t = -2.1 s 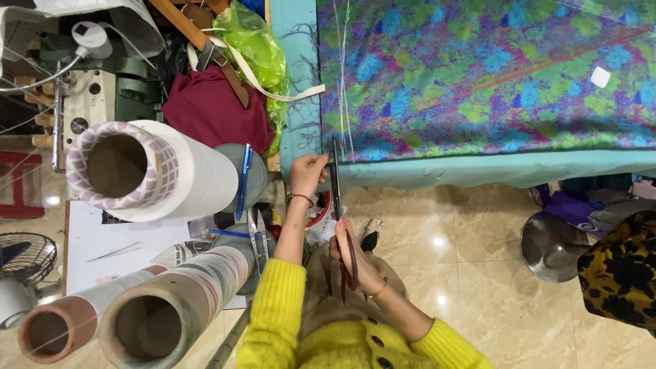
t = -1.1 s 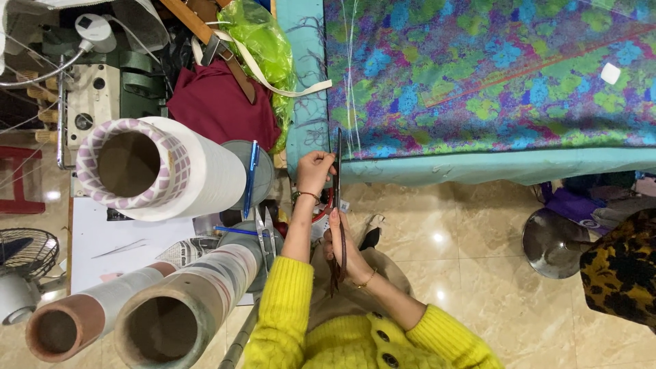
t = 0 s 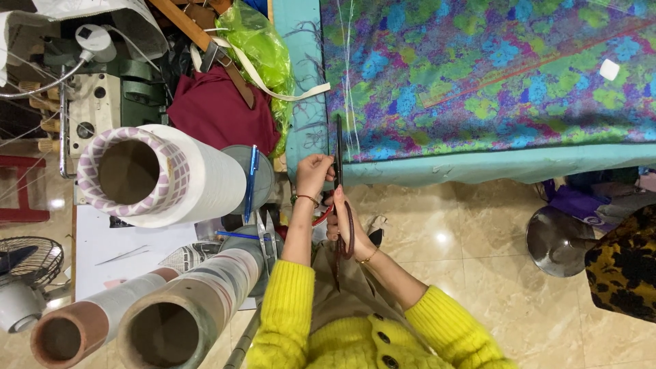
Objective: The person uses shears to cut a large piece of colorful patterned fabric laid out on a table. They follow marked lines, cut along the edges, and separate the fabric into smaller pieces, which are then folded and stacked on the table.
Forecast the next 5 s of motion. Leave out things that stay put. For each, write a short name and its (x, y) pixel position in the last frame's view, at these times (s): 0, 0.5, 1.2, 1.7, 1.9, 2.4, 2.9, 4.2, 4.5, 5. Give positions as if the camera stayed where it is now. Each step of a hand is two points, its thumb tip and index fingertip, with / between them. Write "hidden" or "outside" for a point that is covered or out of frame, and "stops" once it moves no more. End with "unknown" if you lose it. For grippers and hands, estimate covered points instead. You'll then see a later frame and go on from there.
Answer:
large tailor's shears: (339, 195) (341, 182) (344, 153) (343, 138) (341, 132) (340, 117) (342, 104) (342, 58) (343, 46) (342, 27)
colorful fabric remnant with narrow strip: hidden (333, 136) (333, 133) (329, 124) (328, 123) (327, 115) (328, 111) (325, 104) stops
left hand: (332, 158)/(333, 162) (330, 159)/(331, 164) (324, 160)/(326, 165) (320, 161)/(319, 167) (319, 161)/(319, 167) (312, 161)/(312, 166) stops
right hand: (337, 185)/(323, 203) (338, 166)/(325, 185) (339, 142)/(326, 164) (337, 129)/(327, 154) (337, 123)/(326, 148) (337, 107)/(326, 131) (338, 96)/(326, 120) (337, 48)/(328, 78) (338, 32)/(329, 65) (337, 14)/(327, 48)

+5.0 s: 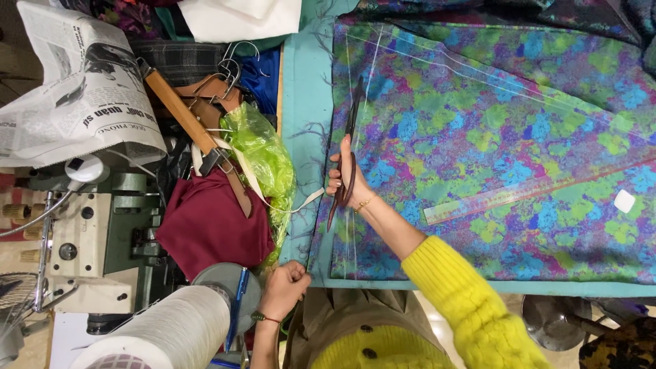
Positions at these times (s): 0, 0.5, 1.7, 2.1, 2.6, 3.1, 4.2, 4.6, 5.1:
large tailor's shears: (350, 147) (352, 131) (357, 104) (357, 92) (358, 80) (359, 76) (445, 150) (489, 219) (531, 286)
colorful fabric remnant with narrow strip: (324, 208) (325, 205) (325, 202) (326, 203) (327, 203) (328, 203) (329, 182) stops
left hand: (307, 276)/(301, 284) (306, 277)/(301, 283) (304, 280)/(295, 285) (304, 281)/(294, 285) (304, 283)/(293, 286) (305, 282)/(291, 284) (322, 267)/(306, 259) (339, 281)/(314, 268) (345, 282)/(320, 273)
right hand: (345, 136)/(332, 161) (348, 125)/(335, 149) (354, 94)/(342, 122) (356, 79)/(342, 107) (358, 67)/(343, 96) (360, 62)/(345, 91) (450, 152)/(425, 168) (495, 230)/(464, 235) (539, 299)/(502, 292)

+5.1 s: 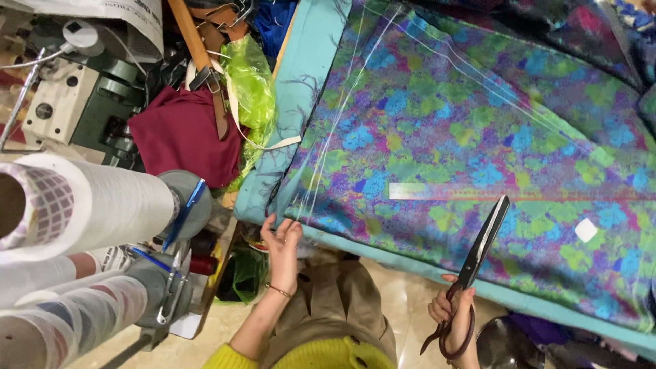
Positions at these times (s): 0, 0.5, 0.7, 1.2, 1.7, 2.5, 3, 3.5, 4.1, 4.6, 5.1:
large tailor's shears: (467, 275) (527, 222) (524, 211) (507, 188) (505, 159) (595, 264) outside outside outside stops
colorful floral fabric panel: (477, 172) (477, 172) (477, 172) (477, 172) (477, 172) (477, 172) (477, 172) (477, 172) (477, 172) (468, 188) (462, 195)
clear ruler with red markings: (518, 193) (518, 193) (518, 193) (518, 193) (518, 193) (504, 194) (517, 193) (418, 124) (292, 98) (299, 99) (299, 99)
white tailor's chalk: (585, 230) (585, 230) (585, 230) (585, 230) (585, 230) (585, 230) (585, 230) (585, 230) (585, 230) (599, 240) outside
left hand: (294, 226)/(275, 216) (335, 152)/(313, 144) (351, 114)/(336, 119) (381, 47)/(378, 36) (415, 65)/(418, 65) (473, 214)/(475, 188) (476, 200)/(468, 188) (391, 135)/(377, 135) (280, 123)/(262, 119) (398, 136)/(410, 126) (402, 138)/(416, 128)
right hand: (471, 286)/(440, 277) (513, 236)/(488, 231) (511, 229)/(488, 223) (498, 217)/(478, 211) (497, 190)/(477, 187) (554, 280)/(545, 274) outside outside (584, 244)/(598, 226) (604, 242)/(621, 238) outside

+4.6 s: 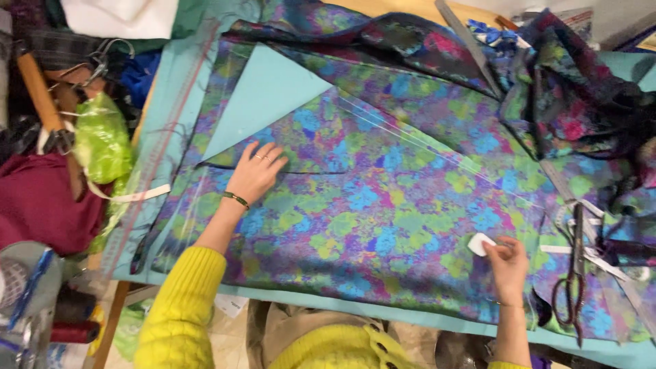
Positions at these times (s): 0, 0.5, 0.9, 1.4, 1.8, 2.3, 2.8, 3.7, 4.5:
colorful floral fabric panel: (354, 210) (352, 216) (360, 225) (376, 216) (371, 213) (372, 214) (372, 215) (357, 204) (380, 213)
white tailor's chalk: (480, 244) (582, 285) (591, 281) stops
left hand: (275, 169)/(284, 159) (283, 170)/(294, 159) (327, 175)/(328, 174) (375, 234)/(372, 224) (389, 249)/(386, 239) (390, 247)/(389, 238) (387, 241)/(388, 237) (245, 173)/(234, 174) (280, 197)/(239, 190)
right hand: (487, 244)/(501, 238) (596, 284)/(609, 293) (478, 234)/(484, 226) (399, 234)/(403, 226) (403, 248)/(413, 242) (402, 246)/(413, 241) (399, 246)/(413, 240) (331, 241)/(329, 247) (528, 297)/(507, 277)

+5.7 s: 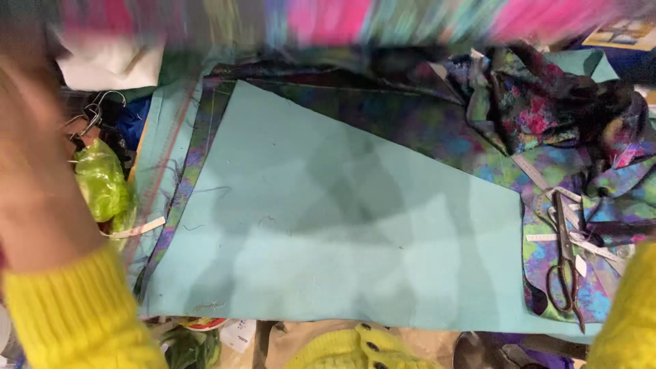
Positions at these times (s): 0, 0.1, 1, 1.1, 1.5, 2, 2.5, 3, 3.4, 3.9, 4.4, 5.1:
large tailor's shears: (565, 256) (565, 256) (565, 256) (565, 256) (565, 256) (565, 256) (563, 260) (473, 356) outside (378, 352) (369, 330) (369, 326)
colorful floral fabric panel: (333, 21) (335, 66) (333, 178) (335, 180) (335, 171) (335, 171) (329, 162) (333, 160) (329, 162) (335, 162) (343, 162) (352, 161)
left hand: (44, 26)/(40, 10) (94, 93)/(112, 76) (294, 294)/(294, 307) (298, 297)/(309, 312) (329, 321)/(333, 318) (299, 308)/(316, 289) (305, 305)/(321, 300) (334, 318)/(337, 319) (343, 347)/(348, 328) (357, 309)/(359, 310) (361, 311)/(371, 304) (365, 309)/(360, 306)

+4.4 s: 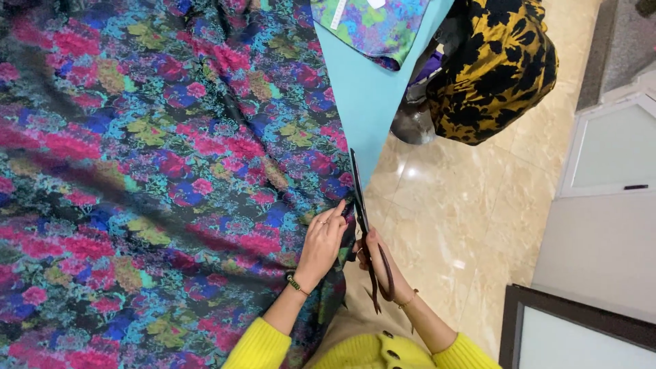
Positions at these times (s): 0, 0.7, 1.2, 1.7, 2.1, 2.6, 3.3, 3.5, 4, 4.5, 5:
large tailor's shears: (366, 230) (355, 222) (347, 193) (343, 192) (345, 182) (360, 191) (356, 225) (355, 225) (355, 212) (351, 207) (352, 191)
left hand: (347, 226)/(344, 214) (346, 224)/(342, 228) stops
right hand: (372, 228)/(353, 223) (360, 222)/(348, 225) (353, 192)/(343, 212) (350, 190)/(347, 214) (346, 179)/(344, 202) (375, 199)/(358, 212) (361, 243)/(345, 244) (360, 242)/(347, 249) (351, 220)/(359, 225) (357, 211)/(345, 233) (352, 194)/(349, 212)

